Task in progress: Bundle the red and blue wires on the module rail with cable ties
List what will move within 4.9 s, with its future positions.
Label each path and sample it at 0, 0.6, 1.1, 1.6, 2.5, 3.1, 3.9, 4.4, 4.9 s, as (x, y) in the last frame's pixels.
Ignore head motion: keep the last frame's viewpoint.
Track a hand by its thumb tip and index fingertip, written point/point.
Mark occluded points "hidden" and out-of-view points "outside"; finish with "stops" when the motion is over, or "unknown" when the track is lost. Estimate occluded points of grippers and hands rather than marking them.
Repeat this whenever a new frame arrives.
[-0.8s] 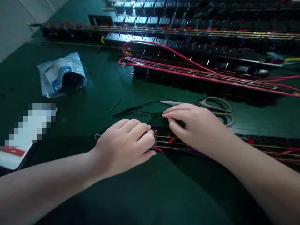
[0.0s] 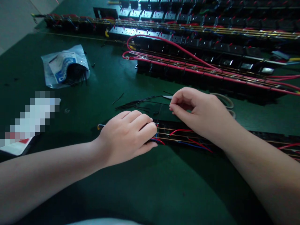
black cable tie: (158, 103) (173, 93) (172, 107) (168, 126) (166, 130) (166, 128) (163, 117) (162, 120) (162, 121)
left hand: (154, 139)/(151, 127) (152, 134)/(151, 127) (151, 134)/(150, 128) (152, 134)/(151, 128) (151, 134)/(151, 128) (152, 134)/(151, 128) (148, 135)/(149, 128) stops
right hand: (172, 107)/(172, 108) (180, 106)/(180, 100) (182, 95)/(178, 95) (164, 111)/(160, 106) (161, 117)/(160, 113) (161, 114)/(159, 112) (165, 107)/(170, 108) (166, 112)/(173, 110) (164, 113)/(170, 113)

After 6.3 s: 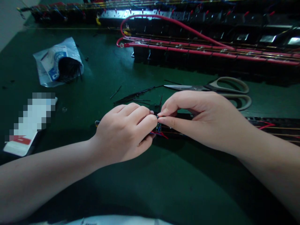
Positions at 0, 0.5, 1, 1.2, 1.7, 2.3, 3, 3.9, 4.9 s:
black cable tie: (158, 124) (159, 130) (159, 130) (158, 129) (158, 130) (158, 133) (157, 134) (158, 134) (161, 135)
left hand: (148, 128)/(149, 122) (157, 134)/(151, 122) (157, 131)/(148, 124) (157, 130)/(148, 124) (154, 131)/(150, 123) (151, 128)/(150, 121) (150, 131)/(154, 120) (156, 134)/(154, 120) (157, 133)/(154, 120)
right hand: (160, 117)/(164, 121) (160, 117)/(165, 122) (162, 128)/(159, 128) (162, 127)/(160, 127) (163, 124)/(163, 128) (167, 123)/(165, 129) (168, 123)/(166, 130) (167, 124)/(165, 132) (167, 124)/(165, 132)

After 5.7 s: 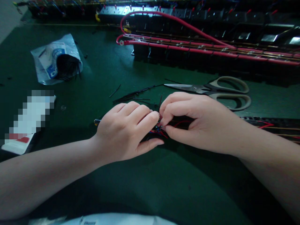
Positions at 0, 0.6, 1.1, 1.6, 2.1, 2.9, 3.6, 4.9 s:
black cable tie: (160, 129) (158, 130) (161, 135) (158, 134) (159, 134) (160, 141) (158, 128) (167, 108)
left hand: (158, 136)/(153, 119) (154, 129)/(151, 119) (157, 138)/(154, 126) (151, 133)/(142, 139) (153, 134)/(142, 142) (154, 144)/(145, 150) (152, 134)/(152, 137) (145, 132)/(151, 134)
right hand: (167, 125)/(166, 130) (170, 124)/(163, 129) (175, 108)/(169, 115) (176, 109)/(168, 117) (176, 111)/(171, 118) (174, 115)/(173, 123) (160, 122)/(168, 127) (172, 94)/(174, 101)

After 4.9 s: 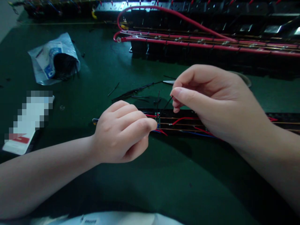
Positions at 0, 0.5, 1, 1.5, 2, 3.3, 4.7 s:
black cable tie: (166, 105) (168, 105) (170, 107) (165, 111) (162, 112) (161, 116) (159, 127)
left hand: (145, 129)/(150, 131) (146, 131)/(155, 132) (148, 131)/(155, 135) (149, 131)/(156, 133) (153, 133)/(161, 133) (154, 132)/(159, 135) (156, 133)/(152, 130)
right hand: (171, 89)/(173, 97) (173, 90)/(177, 99) (171, 100)/(180, 105) (167, 106)/(175, 111) (162, 105)/(167, 113) (162, 106)/(167, 115) (162, 126)/(163, 129)

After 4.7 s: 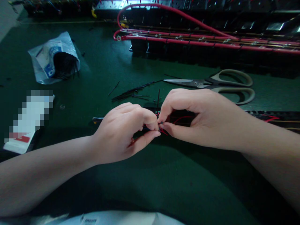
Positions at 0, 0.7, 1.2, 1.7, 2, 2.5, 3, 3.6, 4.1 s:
left hand: (156, 132)/(152, 129) (157, 131)/(150, 129) (159, 132)/(148, 134) (158, 134)/(146, 138) (157, 133)/(150, 136) (155, 131)/(156, 134) stops
right hand: (163, 125)/(163, 127) (164, 127)/(172, 131) (165, 125)/(167, 133) (163, 125)/(164, 133) (162, 126)/(163, 135) (163, 125)/(165, 136) (162, 130)/(165, 136) (163, 126)/(163, 133) (163, 126)/(162, 132)

